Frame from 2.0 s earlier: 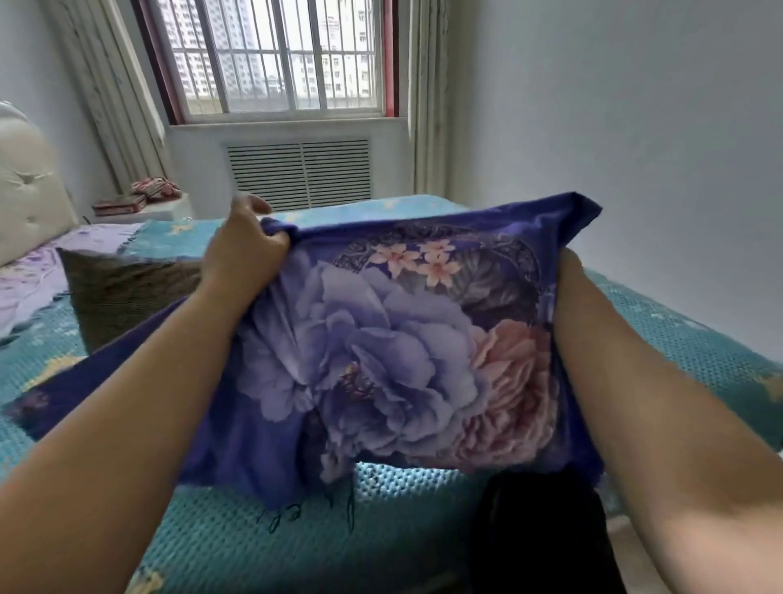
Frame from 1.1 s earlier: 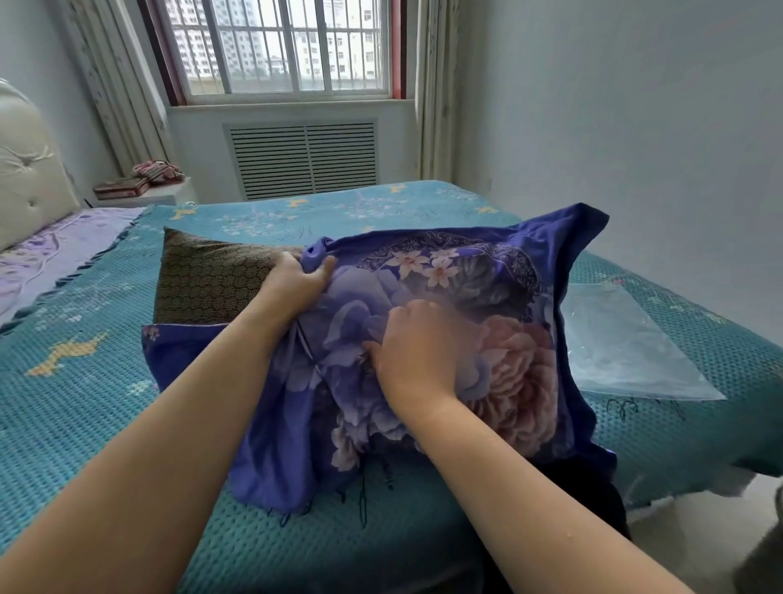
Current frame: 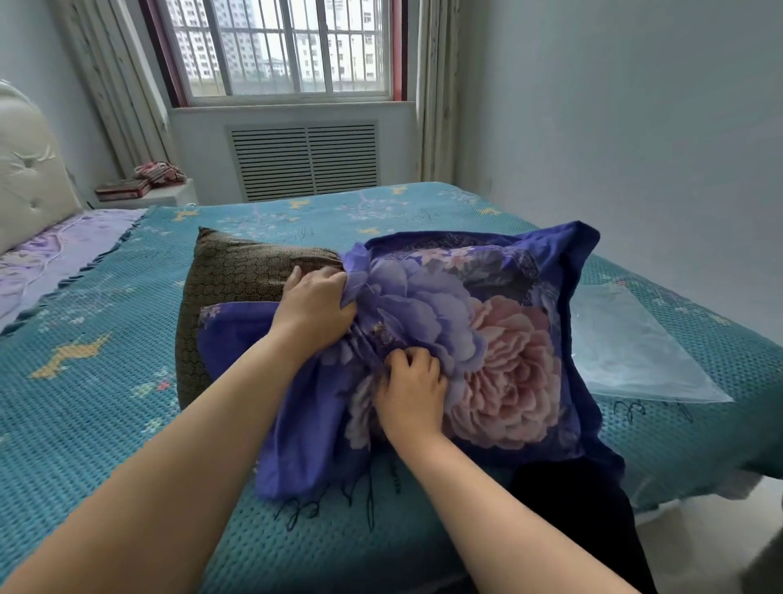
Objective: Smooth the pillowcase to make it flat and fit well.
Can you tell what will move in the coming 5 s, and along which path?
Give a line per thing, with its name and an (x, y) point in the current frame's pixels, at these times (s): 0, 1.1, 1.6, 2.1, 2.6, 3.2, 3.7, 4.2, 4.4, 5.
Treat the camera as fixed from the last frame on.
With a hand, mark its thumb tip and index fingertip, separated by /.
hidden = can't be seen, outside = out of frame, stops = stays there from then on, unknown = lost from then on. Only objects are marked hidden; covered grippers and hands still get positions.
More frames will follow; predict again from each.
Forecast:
purple floral pillowcase: (422, 337) (329, 326) (346, 333) (362, 329) (358, 337) (339, 295) (339, 305) (366, 321) (344, 324) (375, 343)
dark brown patterned pillow: (251, 276) (416, 433) (446, 443) (460, 458) (436, 460) (371, 404) (409, 405) (398, 445) (396, 437) (396, 461)
left hand: (353, 292)/(344, 291) (307, 325)/(257, 313) (320, 327)/(321, 338) (364, 334)/(356, 367) (341, 358)/(286, 363) (359, 345)/(321, 312) (378, 396)/(364, 404) (340, 404)/(341, 402) (351, 418)/(336, 423) (287, 446)/(297, 416)
right hand: (380, 387)/(391, 379) (368, 312)/(366, 289) (383, 302)/(373, 295) (391, 313)/(408, 329) (423, 320)/(459, 324) (370, 346)/(387, 304) (424, 316)/(415, 299) (427, 405)/(430, 378) (456, 369)/(439, 360) (470, 396)/(447, 372)

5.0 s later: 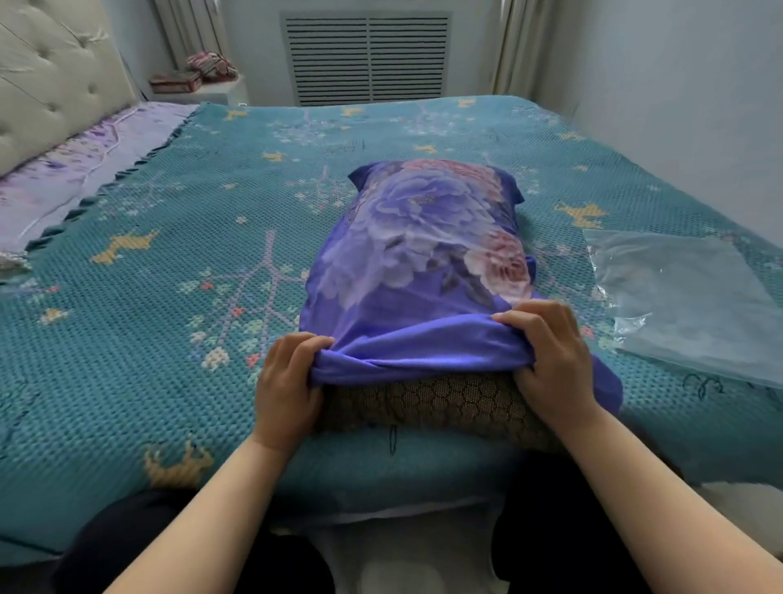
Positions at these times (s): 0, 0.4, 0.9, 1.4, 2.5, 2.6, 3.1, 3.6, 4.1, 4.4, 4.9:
purple floral pillowcase: (422, 269) (422, 282) (430, 298) (434, 313) (424, 308) (427, 307) (446, 231) (368, 199) (344, 180) (352, 202) (364, 201)
dark brown patterned pillow: (428, 398) (426, 406) hidden hidden hidden hidden (503, 213) (342, 294) (360, 275) (400, 292) (389, 312)
left hand: (316, 364)/(329, 336) (286, 387)/(294, 340) (290, 447)/(296, 446) (265, 423)/(273, 423) (399, 437)/(361, 348) (377, 427)/(326, 345) (451, 394)/(455, 389) (272, 329)/(250, 318) (295, 347)/(256, 301) (341, 391)/(325, 331) (339, 265)/(328, 222)
right hand: (523, 344)/(500, 314) (552, 343)/(535, 303) (508, 465)/(495, 456) (508, 478)/(518, 481) (487, 374)/(543, 366) (493, 358)/(512, 363) (426, 250)/(428, 244) (415, 310)/(445, 309) (450, 274)/(447, 291) (476, 255)/(479, 215) (380, 309)/(385, 276)

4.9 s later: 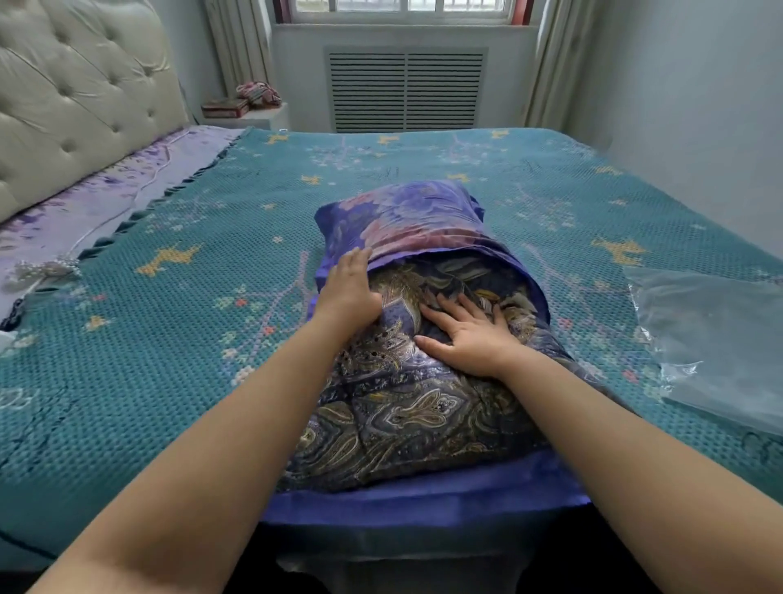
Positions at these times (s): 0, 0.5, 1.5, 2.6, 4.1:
purple floral pillowcase: (404, 230) (419, 260) (443, 270) (423, 253) (422, 253)
dark brown patterned pillow: (422, 343) (434, 362) (458, 383) (435, 351) (444, 335)
left hand: (375, 292)/(366, 248) (397, 307)/(401, 304) (444, 333)/(408, 352) (488, 447)/(479, 357) (512, 419)/(503, 354)
right hand: (414, 339)/(420, 305) (420, 335)/(429, 307) (520, 308)/(530, 330) (506, 304)/(510, 313) (537, 352)/(519, 325)

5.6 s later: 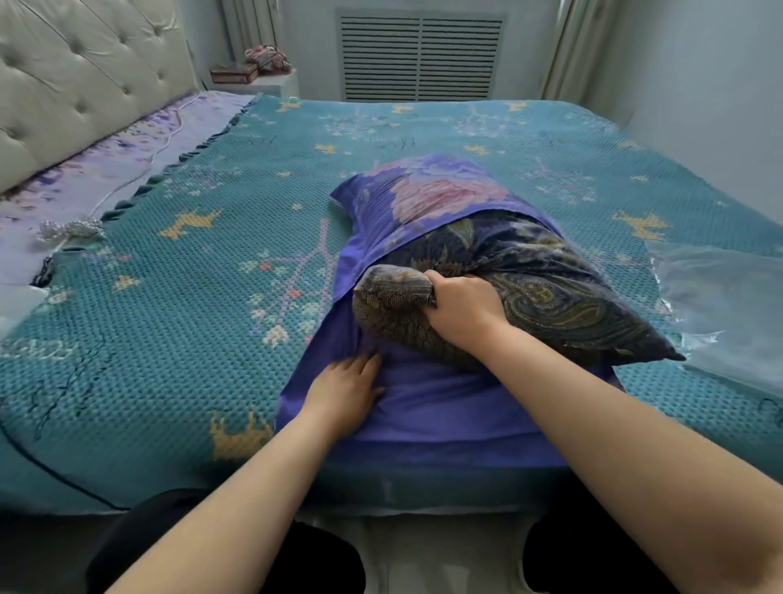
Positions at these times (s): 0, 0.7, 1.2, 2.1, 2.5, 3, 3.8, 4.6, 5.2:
purple floral pillowcase: (410, 214) (446, 370) (436, 198) (451, 203) (452, 183) (465, 323) (466, 312) (473, 306) (481, 314)
dark brown patterned pillow: (489, 269) (463, 252) (484, 257) (506, 268) (486, 235) (476, 237) (477, 234) (496, 256) (510, 268)
left hand: (382, 386)/(375, 364) (381, 320)/(386, 304) (449, 341)/(437, 335) (458, 262)/(452, 247) (501, 293)/(505, 229) (492, 290)/(487, 272) (549, 284)/(524, 299) (564, 311)/(555, 312) (589, 327)/(570, 342)
right hand: (423, 295)/(425, 274) (443, 210)/(446, 205) (418, 259)/(422, 252) (586, 242)/(594, 246) (570, 290)/(551, 291) (579, 270)/(570, 263) (549, 290)/(536, 253) (656, 357)/(659, 384) (623, 326)/(624, 327)

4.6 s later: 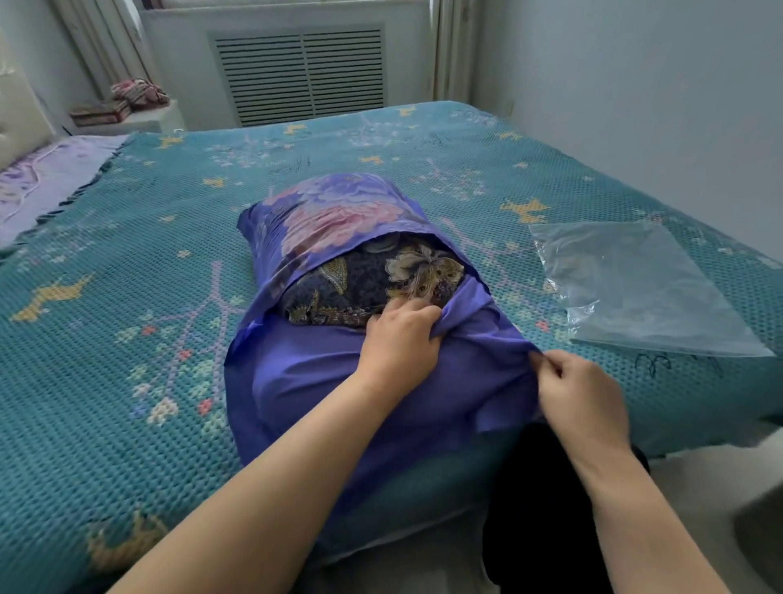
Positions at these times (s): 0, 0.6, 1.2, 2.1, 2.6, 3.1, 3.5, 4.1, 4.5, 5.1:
purple floral pillowcase: (355, 337) (366, 342) (357, 327) (372, 308) (344, 308) (347, 319) (344, 315) (341, 312) (338, 313) (339, 318)
dark brown patterned pillow: (367, 282) (385, 290) (370, 278) (358, 260) (329, 267) (338, 295) (335, 294) (325, 295) (334, 292) (328, 263)
left hand: (439, 324)/(433, 326) (469, 333)/(461, 348) (442, 293)/(435, 298) (314, 282)/(312, 268) (296, 399)/(264, 377) (305, 344)/(295, 369) (317, 357)/(296, 364) (302, 363)/(290, 378) (323, 449)/(318, 403) (291, 444)/(257, 449)
right hand: (528, 350)/(537, 374) (492, 328)/(492, 330) (437, 352)/(445, 336) (346, 380)/(360, 360) (342, 332)/(353, 342) (322, 355)/(337, 348) (339, 314)/(349, 317) (324, 331)/(333, 334) (291, 377)/(316, 358) (386, 284)/(397, 273)

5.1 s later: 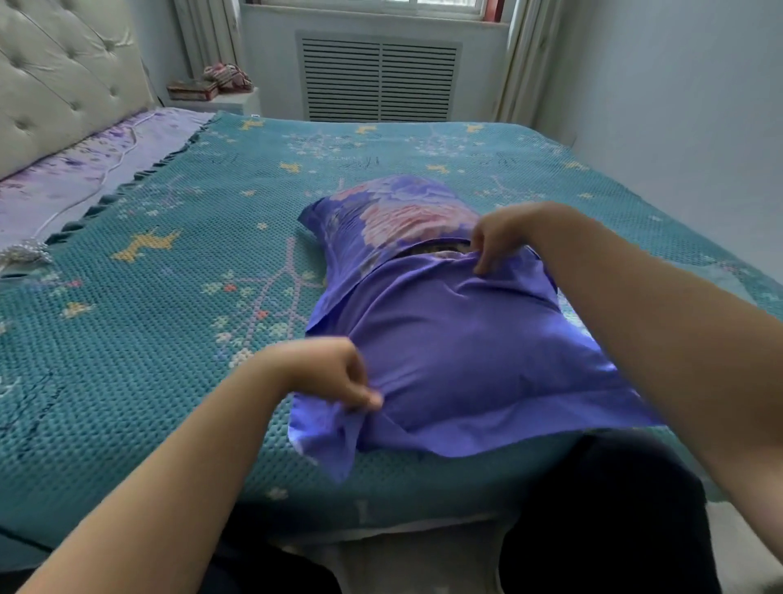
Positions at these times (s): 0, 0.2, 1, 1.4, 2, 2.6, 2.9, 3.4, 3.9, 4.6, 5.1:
dark brown patterned pillow: (434, 249) (428, 245) (409, 233) hidden hidden hidden hidden hidden hidden hidden hidden
left hand: (379, 402)/(348, 401) (412, 278)/(415, 251) (380, 273)/(383, 264) (352, 264)/(354, 258) (442, 219)/(441, 212) (373, 236)/(374, 235) (375, 256)/(366, 253) (355, 235)/(357, 234) (400, 233)/(388, 234) (403, 234)/(403, 228) (335, 289)/(343, 285)
right hand: (476, 278)/(488, 270) (473, 251)/(473, 257) (450, 254)/(455, 265) (500, 241)/(500, 239) (459, 208)/(449, 199) (498, 229)/(494, 230) (516, 258)/(517, 261) (507, 226)/(509, 236) (460, 254)/(462, 220) (468, 224)/(482, 213) (548, 250)/(546, 253)

